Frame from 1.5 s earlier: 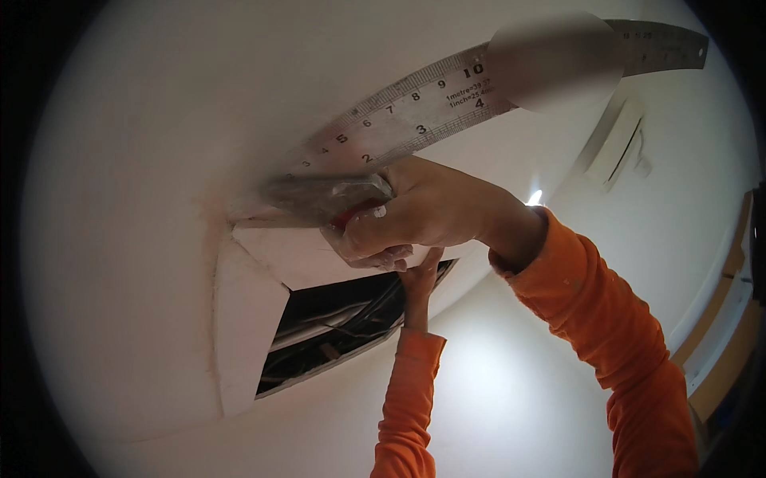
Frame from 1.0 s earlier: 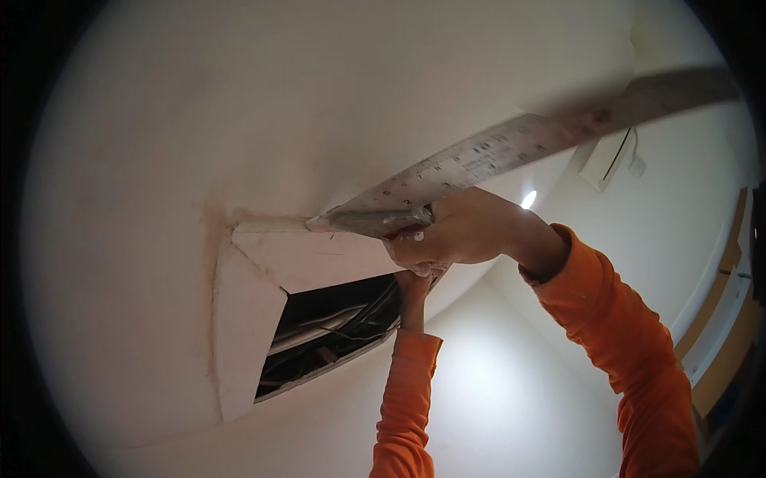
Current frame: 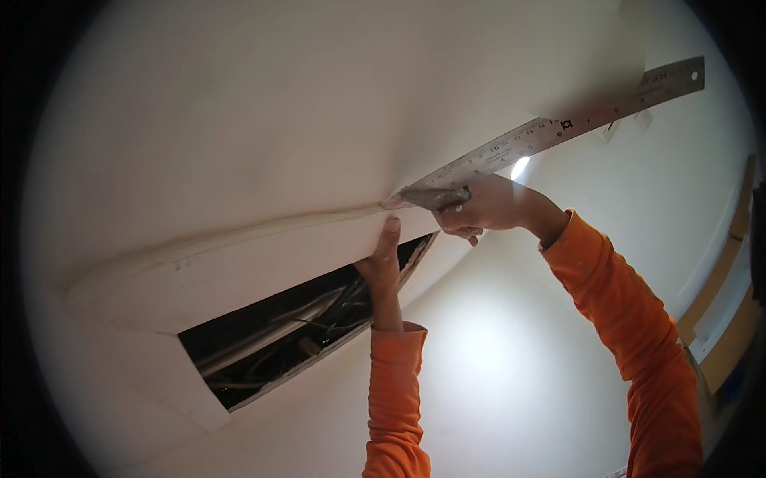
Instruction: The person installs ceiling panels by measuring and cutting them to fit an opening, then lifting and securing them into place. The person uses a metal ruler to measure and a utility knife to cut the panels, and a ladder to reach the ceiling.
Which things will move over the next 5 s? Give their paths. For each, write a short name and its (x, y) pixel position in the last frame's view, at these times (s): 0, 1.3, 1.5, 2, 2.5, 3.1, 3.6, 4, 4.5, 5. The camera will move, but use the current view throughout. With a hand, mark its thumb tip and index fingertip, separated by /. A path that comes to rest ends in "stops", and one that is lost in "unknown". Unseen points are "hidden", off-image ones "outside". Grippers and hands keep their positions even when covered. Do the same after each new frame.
steel try square ruler with red handle: (497, 155) (460, 129) (361, 110) (454, 149) (502, 176) (556, 195) (550, 172) (545, 165) (560, 171) (550, 175)
left hand: (393, 219)/(354, 202) (369, 224)/(355, 219) (377, 224)/(361, 217) (383, 229)/(349, 216) (359, 230)/(320, 222) (330, 230)/(295, 216) (340, 227)/(283, 212) (342, 226)/(278, 215) (319, 227)/(275, 208) (333, 216)/(283, 205)
right hand: (442, 220)/(464, 232) (413, 224)/(419, 229) (359, 241)/(363, 238) (420, 231)/(433, 235) (471, 222)/(483, 229) (487, 216)/(468, 208) (484, 205)/(496, 216) (492, 206)/(504, 215) (507, 200)/(515, 208) (496, 201)/(505, 211)

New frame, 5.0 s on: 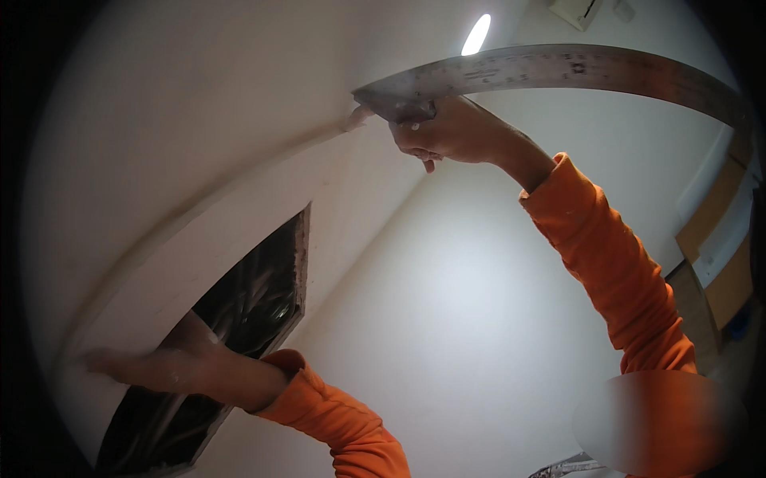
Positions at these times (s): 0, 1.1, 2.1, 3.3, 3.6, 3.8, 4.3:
steel try square ruler with red handle: (503, 68) (511, 27) hidden hidden hidden hidden hidden
left hand: (84, 350)/(79, 311) (104, 364)/(101, 300) (173, 280)/(145, 264) (167, 255)/(130, 233) (136, 267)/(107, 250) (127, 284)/(113, 239) (129, 271)/(119, 222)
right hand: (398, 135)/(422, 148) (371, 160)/(391, 176) unknown

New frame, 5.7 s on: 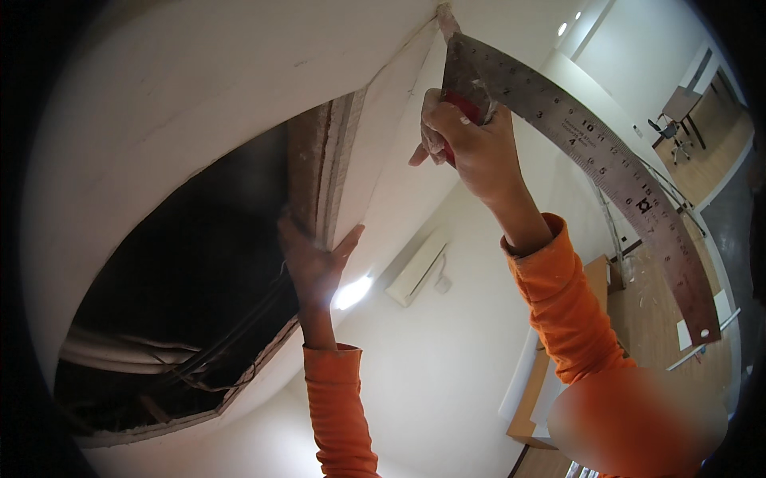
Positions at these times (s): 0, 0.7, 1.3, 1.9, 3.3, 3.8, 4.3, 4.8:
steel try square ruler with red handle: (580, 137) (568, 147) (551, 203) (569, 297) hidden (615, 439) (619, 440) (648, 413)
left hand: (360, 229)/(289, 207) (359, 230)/(286, 208) (360, 231)/(285, 210) (316, 253)/(291, 209) outside outside outside outside
right hand: (428, 119)/(422, 118) (425, 136)/(427, 141) (423, 193)/(416, 193) (504, 326)/(504, 311) (599, 445)/(604, 443) (600, 432)/(603, 427) (606, 445)/(606, 439) (614, 445)/(612, 438)

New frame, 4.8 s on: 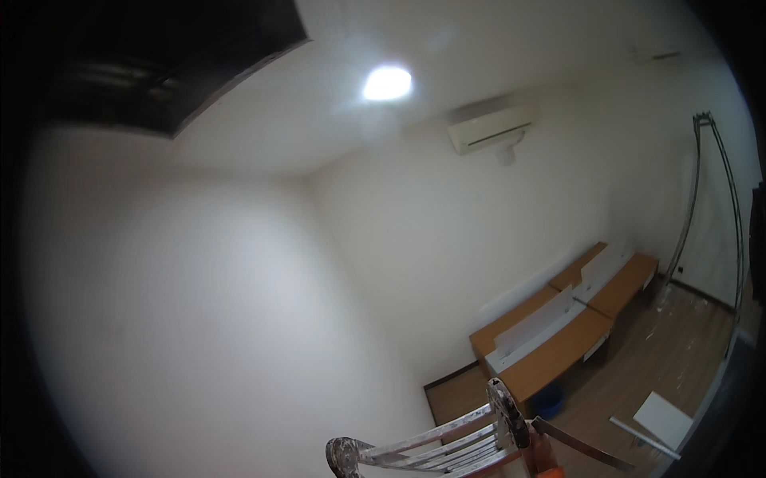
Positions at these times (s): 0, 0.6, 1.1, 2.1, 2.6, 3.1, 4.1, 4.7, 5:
steel try square ruler with red handle: (572, 443) (570, 415) (569, 419) (565, 418) (550, 353) (487, 194) (259, 154) (253, 47) (242, 52)
left hand: outside (429, 471)/(415, 467) (419, 465)/(409, 458) (420, 464)/(408, 456) outside outside/(428, 476) (213, 155)/(205, 162) (182, 86)/(199, 78) (184, 77)/(205, 73)
right hand: (520, 439)/(526, 428) (526, 399)/(513, 399) (524, 403)/(510, 414) (519, 404)/(507, 411) (536, 405)/(534, 399) (414, 260)/(412, 271) (340, 131)/(330, 108) (294, 22)/(261, 15) (306, 15)/outside

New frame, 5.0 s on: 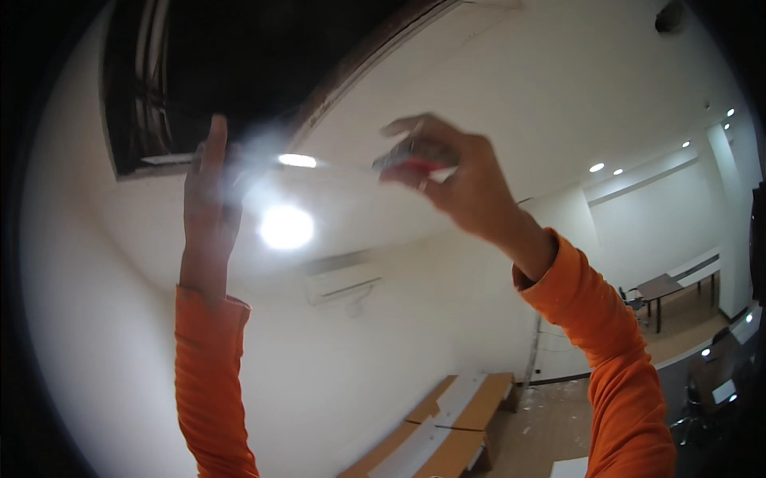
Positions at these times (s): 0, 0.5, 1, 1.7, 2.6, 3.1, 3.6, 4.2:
steel try square ruler with red handle: (311, 163) (279, 105) (347, 48) (374, 46) (384, 39) (382, 40) (361, 63) (343, 79)
left hand: (221, 128)/(232, 141) (226, 109)/(257, 113) (302, 96)/(297, 96) (309, 93)/(307, 90) (315, 99)/(313, 93) (314, 98)/(311, 92) (315, 99)/(313, 92) (303, 102)/(305, 95)
right hand: (396, 179)/(389, 145) outside outside outside outside outside outside outside

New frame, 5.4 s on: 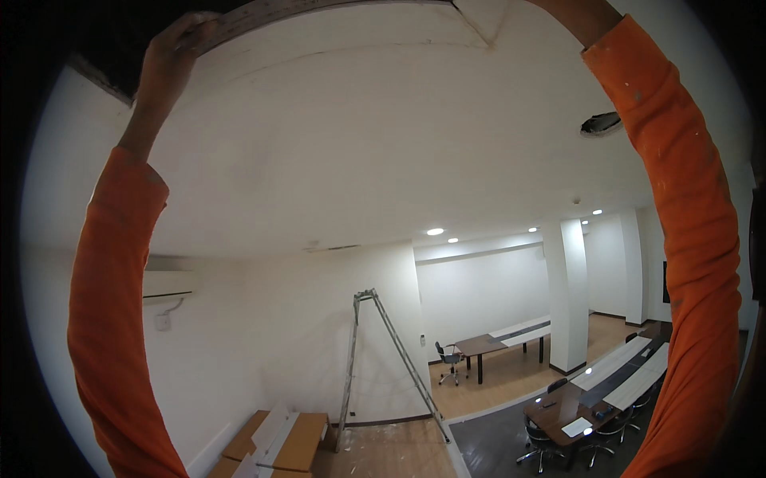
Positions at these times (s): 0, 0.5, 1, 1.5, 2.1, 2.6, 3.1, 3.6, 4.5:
steel try square ruler with red handle: (293, 6) (231, 29) outside outside outside outside outside outside (549, 70)
left hand: (208, 22)/(213, 17) (208, 21)/(213, 14) (213, 19)/(204, 4) (275, 60)/(210, 98) (346, 34)/(253, 75) (330, 66)/(255, 85) (295, 90)/(237, 93) (228, 90)/(193, 49) (209, 86)/(192, 47)
right hand: outside outside outside outside outside outside outside outside (435, 53)/(501, 55)

